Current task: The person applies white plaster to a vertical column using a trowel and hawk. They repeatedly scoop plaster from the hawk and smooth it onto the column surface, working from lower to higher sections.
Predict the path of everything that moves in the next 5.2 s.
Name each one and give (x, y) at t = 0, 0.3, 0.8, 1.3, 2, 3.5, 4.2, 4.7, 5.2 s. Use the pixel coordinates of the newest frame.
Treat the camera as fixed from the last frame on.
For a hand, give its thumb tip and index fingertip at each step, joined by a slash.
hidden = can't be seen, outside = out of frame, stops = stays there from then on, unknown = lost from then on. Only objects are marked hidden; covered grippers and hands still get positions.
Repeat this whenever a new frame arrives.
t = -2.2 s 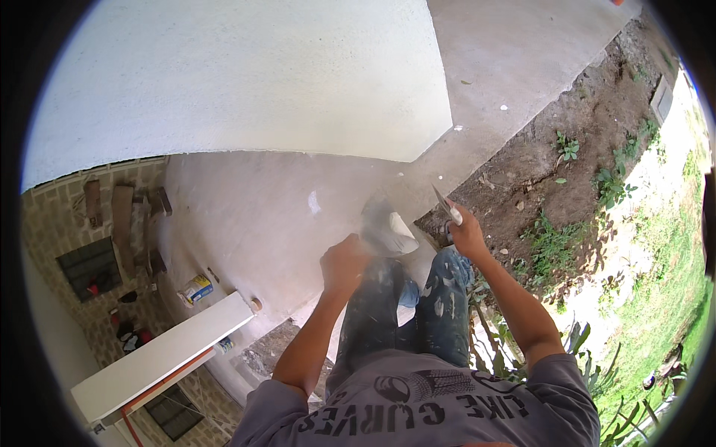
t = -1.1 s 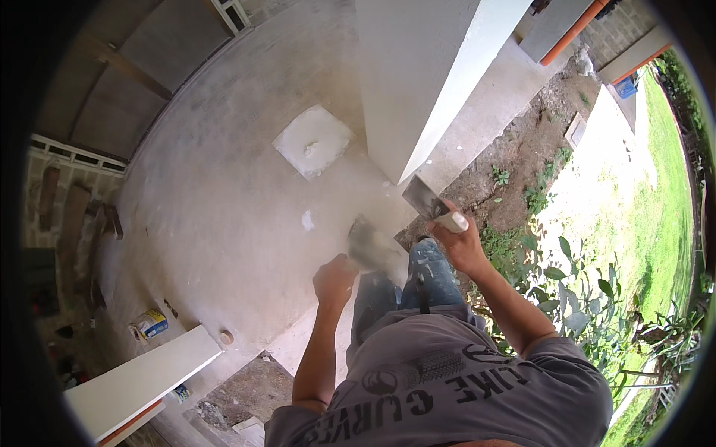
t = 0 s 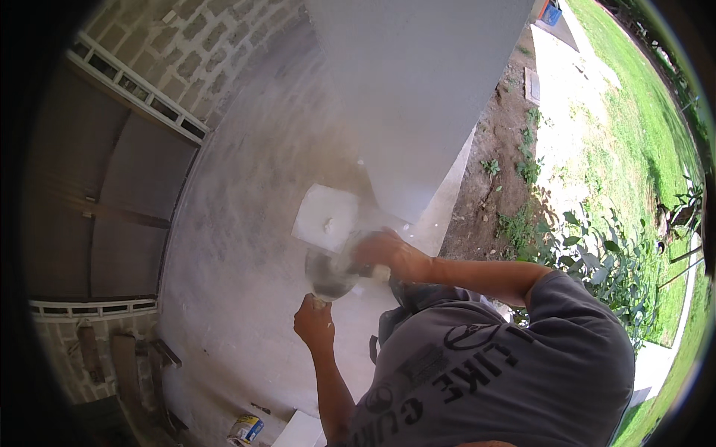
wide putty knife with rounded blade: (329, 275) (293, 283) (292, 274) (314, 270) (320, 264) (182, 161) (190, 130) (202, 138) (220, 149)
rectangular scraper with wooden grip: (367, 259) (423, 253) (457, 138) (457, 150) (482, 295) (211, 131) (176, 163) (201, 153) (238, 162)
left hand: (329, 302)/(317, 303) (303, 305)/(293, 308) (294, 295)/(285, 293) (318, 291)/(307, 289) (316, 287)/(307, 288) (168, 173)/(165, 168) (179, 136)/(180, 133) (189, 140)/(191, 133) (208, 144)/(214, 136)
right hand: (386, 265)/(356, 259) (436, 270)/(435, 264) (459, 146)/(459, 146) (457, 159)/(457, 159) (481, 295)/(482, 296) (201, 138)/(200, 126) (175, 170)/(175, 159) (197, 169)/(195, 149) (242, 156)/(245, 159)

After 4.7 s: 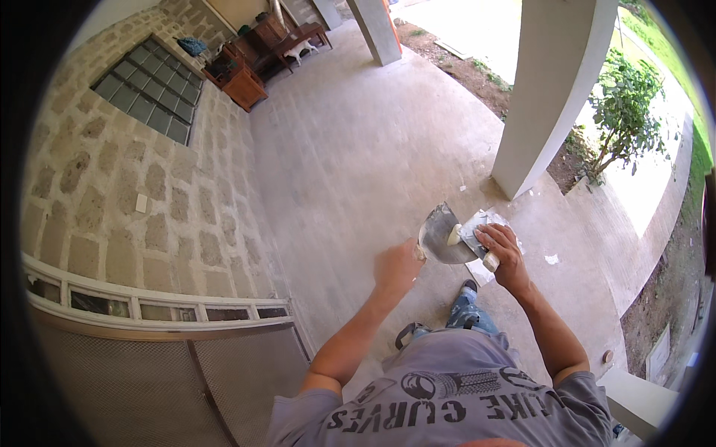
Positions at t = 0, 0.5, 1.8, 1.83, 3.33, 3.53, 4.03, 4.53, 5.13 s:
wide putty knife with rounded blade: (441, 238) (465, 231) (450, 233) (447, 235) (452, 233) (450, 234) (432, 202) (368, 162) (354, 113)
rectangular scraper with wooden grip: (479, 238) (488, 225) (490, 232) (493, 234) (462, 272) (462, 275) (457, 259) (425, 204) (403, 150)
square white plaster board: (488, 248) (488, 248) (488, 248) (488, 248) (488, 248) (466, 250) (464, 222) (415, 163) (392, 118)
left hand: (423, 258)/(415, 251) (449, 240)/(442, 228) (434, 233)/(431, 227) (432, 236)/(429, 230) (447, 236)/(437, 224) (449, 223)/(439, 227) (432, 200)/(423, 208) (363, 156)/(363, 172) (347, 106)/(347, 123)
right hand: (489, 256)/(475, 239) (500, 209)/(490, 217) (486, 239)/(492, 235) (488, 242)/(493, 239) (474, 277)/(481, 291) (486, 279)/(485, 290) (487, 262)/(483, 266) (463, 193)/(460, 201) (435, 141)/(437, 143)

